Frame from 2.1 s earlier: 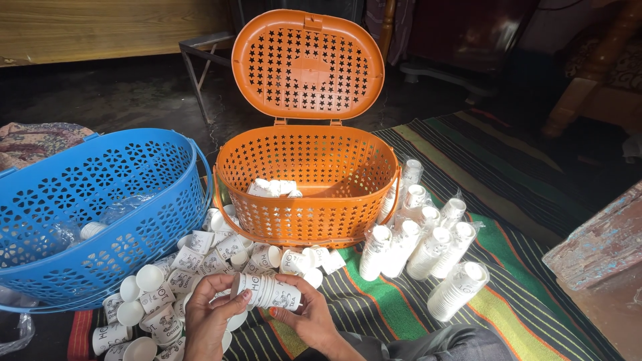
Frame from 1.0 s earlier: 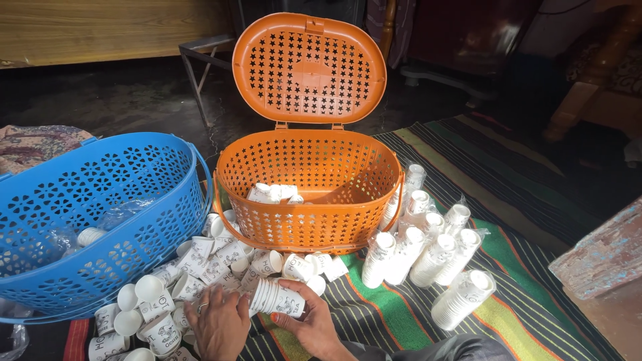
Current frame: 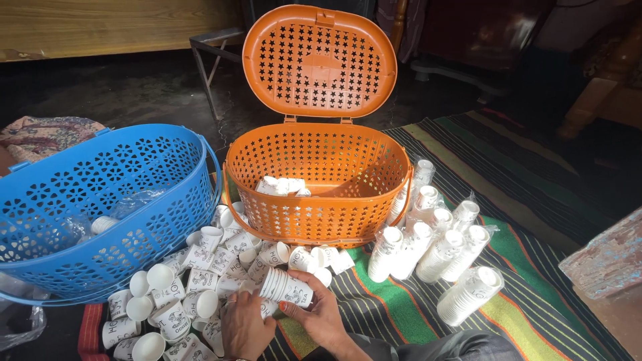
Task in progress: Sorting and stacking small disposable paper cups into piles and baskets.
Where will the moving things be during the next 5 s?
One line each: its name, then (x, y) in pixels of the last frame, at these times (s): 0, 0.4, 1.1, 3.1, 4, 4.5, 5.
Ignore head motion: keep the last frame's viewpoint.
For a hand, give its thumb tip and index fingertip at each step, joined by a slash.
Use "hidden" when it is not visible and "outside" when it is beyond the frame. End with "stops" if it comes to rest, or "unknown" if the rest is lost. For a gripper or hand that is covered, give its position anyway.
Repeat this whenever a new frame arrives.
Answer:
stack of nested paper cups: (287, 289) (289, 289) (290, 292) (258, 321) outside outside outside
printed paper cup: (267, 309) (243, 278) hidden hidden hidden hidden hidden
printed paper cup: hidden hidden hidden hidden (291, 317) (272, 336) (262, 356)
left hand: (263, 319)/(258, 297) (242, 286)/(220, 279) (268, 282)/(268, 269) outside/(258, 346) (269, 356)/(254, 344) outside/(261, 346) outside/(253, 342)
right hand: (281, 307)/(287, 274) (284, 308)/(288, 275) (282, 311)/(288, 279) (239, 336)/(272, 269) (308, 305)/(308, 302) (273, 319)/(266, 309) (264, 344)/(258, 334)

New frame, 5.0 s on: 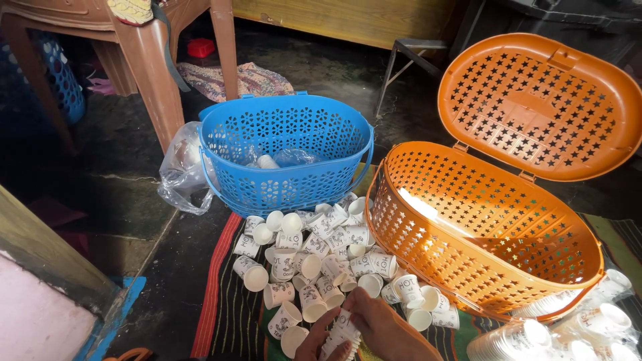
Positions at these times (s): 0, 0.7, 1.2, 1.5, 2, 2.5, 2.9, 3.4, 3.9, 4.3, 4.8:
printed paper cup: hidden (363, 316) (350, 307) (341, 322) hidden hidden hidden hidden hidden hidden hidden
printed paper cup: (407, 289) (407, 289) (407, 289) (407, 289) (396, 294) (385, 299) (365, 303) (352, 321) hidden hidden hidden
printed paper cup: hidden hidden hidden hidden hidden hidden (436, 300) (436, 300) (436, 300) (421, 298) (365, 297)
left hand: (345, 341)/(333, 310) (328, 325)/(327, 306) (333, 335)/(327, 311) (335, 335)/(329, 307) (337, 335)/(335, 316) (338, 337)/(336, 317) (339, 337)/(338, 317) (340, 341)/(335, 311) (337, 335)/(336, 311) stops
right hand: (352, 317)/(351, 306) (374, 326)/(364, 318) (357, 295)/(357, 297) (345, 317)/(344, 316) (408, 291)/(405, 269) (387, 289)/(387, 283) (369, 298)/(373, 290) (353, 310)/(357, 305) (378, 295)/(374, 285) (415, 310)/(426, 303) (379, 298)/(381, 299)

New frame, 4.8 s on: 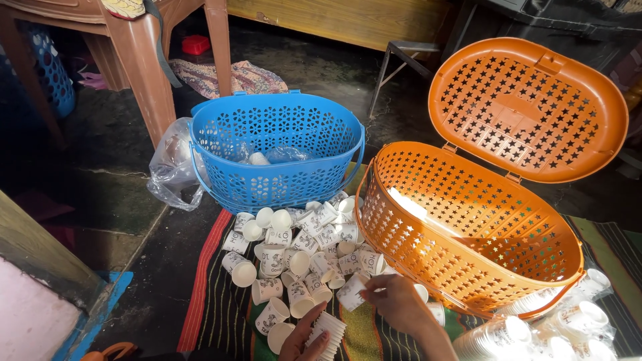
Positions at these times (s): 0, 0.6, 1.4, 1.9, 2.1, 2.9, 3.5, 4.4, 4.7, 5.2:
printed paper cup: hidden hidden hidden hidden hidden (364, 281) (334, 288) hidden hidden hidden
printed paper cup: hidden hidden hidden hidden hidden hidden (398, 291) (398, 291) (398, 291) (376, 299)
left hand: (323, 333)/(323, 307) (325, 333)/(323, 306) (325, 329)/(324, 303) (320, 324)/(316, 299) (319, 323)/(313, 294) (317, 323)/(312, 299) (320, 329)/(314, 303) (319, 324)/(312, 292) (320, 323)/(314, 292) (322, 323)/(317, 294)
right hand: (367, 294)/(369, 295) (346, 328)/(347, 326) (401, 294)/(403, 293) (392, 300)/(401, 287) (392, 292)/(405, 283) (367, 283)/(369, 266) (342, 288)/(341, 274) (334, 293)/(334, 294) (391, 284)/(394, 275) (377, 291)/(385, 276)

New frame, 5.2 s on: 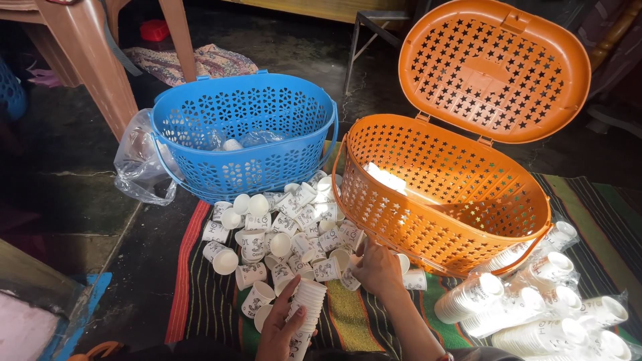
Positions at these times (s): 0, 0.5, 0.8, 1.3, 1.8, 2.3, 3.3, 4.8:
stack of nested paper cups: (304, 316) (310, 317) (312, 315) (311, 316) (308, 313) (310, 314) (313, 313) (317, 308)
printed paper cup: (351, 276) (333, 266) (331, 271) hidden hidden hidden hidden hidden
printed paper cup: (326, 269) hidden hidden hidden hidden (334, 252) hidden hidden
right hand: (356, 267)/(363, 252) (341, 265)/(357, 244) (335, 277)/(347, 254) (314, 285)/(322, 280) (339, 294)/(329, 273) (344, 241)/(337, 238) (382, 264)/(386, 265) (400, 257)/(405, 250)

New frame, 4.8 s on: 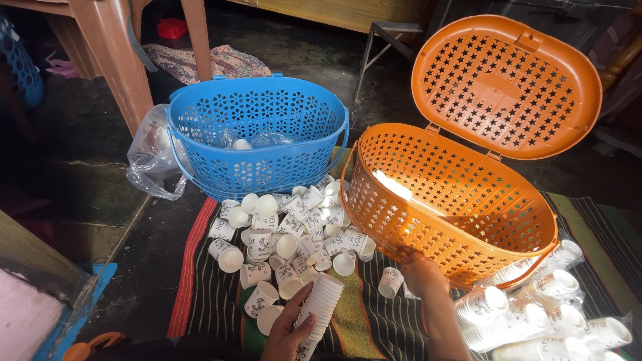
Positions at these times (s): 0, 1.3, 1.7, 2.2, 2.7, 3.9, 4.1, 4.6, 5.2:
stack of nested paper cups: (318, 314) (323, 309) (322, 311) (318, 310) (319, 310) (315, 297) (318, 288) (333, 269) (326, 270)
printed paper cup: (390, 283) (337, 278) hidden hidden hidden hidden hidden hidden hidden
printed paper cup: (411, 291) (411, 291) (411, 291) (416, 290) (383, 277) hidden hidden hidden hidden
printed paper cup: (261, 299) (261, 299) (261, 299) (261, 299) (261, 299) (261, 299) (261, 299) (261, 299) (266, 284)
left hand: (312, 312)/(311, 286) (318, 317)/(315, 285) (321, 321)/(311, 283) (319, 320)/(309, 283) (317, 321)/(307, 287) (319, 309)/(283, 261) (326, 311)/(288, 257) (281, 291)/(261, 262) (263, 315)/(270, 279)
right hand: (403, 268)/(409, 261) (349, 279)/(345, 268) (420, 266)/(416, 252) (419, 287)/(415, 280) (387, 275)/(384, 271) (318, 336)/(338, 256) (322, 336)/(336, 251) (317, 306)/(350, 230) (316, 310)/(338, 234)

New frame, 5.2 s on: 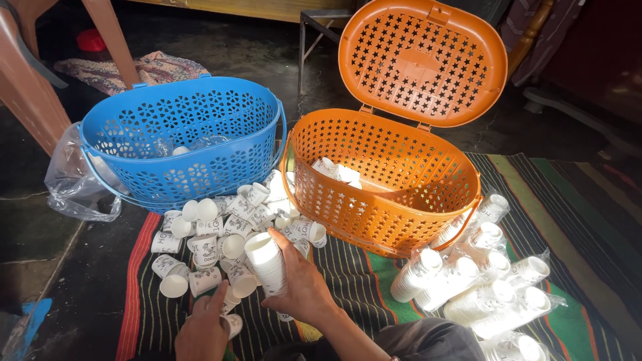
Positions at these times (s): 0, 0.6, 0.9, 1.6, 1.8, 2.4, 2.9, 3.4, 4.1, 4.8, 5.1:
stack of nested paper cups: (268, 266) (259, 278) (256, 292) (258, 297) (258, 299) (258, 295) (260, 284) (264, 276) (262, 305) (270, 300) (274, 296)
printed paper cup: (215, 292) (217, 278) (210, 277) (228, 280) (228, 282) (228, 282) hidden hidden hidden hidden hidden
printed paper cup: (231, 326) (231, 326) (231, 326) (231, 326) (231, 326) (231, 326) (229, 327) (228, 328) (216, 276) (236, 279) hidden
left hand: (222, 323)/(225, 285) (211, 281)/(203, 258) (196, 283)/(189, 258) (220, 275)/(217, 258) (217, 274)/(219, 264) (220, 275)/(218, 263) (239, 280)/(239, 264) (220, 335)/(240, 283) (218, 278)/(208, 257) (256, 289)/(250, 265) (251, 279)/(254, 280)
right hand: (263, 307)/(275, 229) (274, 315)/(255, 247) (279, 321)/(243, 265) (284, 326)/(242, 269) (285, 325)/(241, 273) (286, 319)/(242, 270) (280, 319)/(251, 256) (281, 315)/(260, 246) (285, 348)/(249, 271) (290, 349)/(260, 262) (293, 343)/(266, 261)

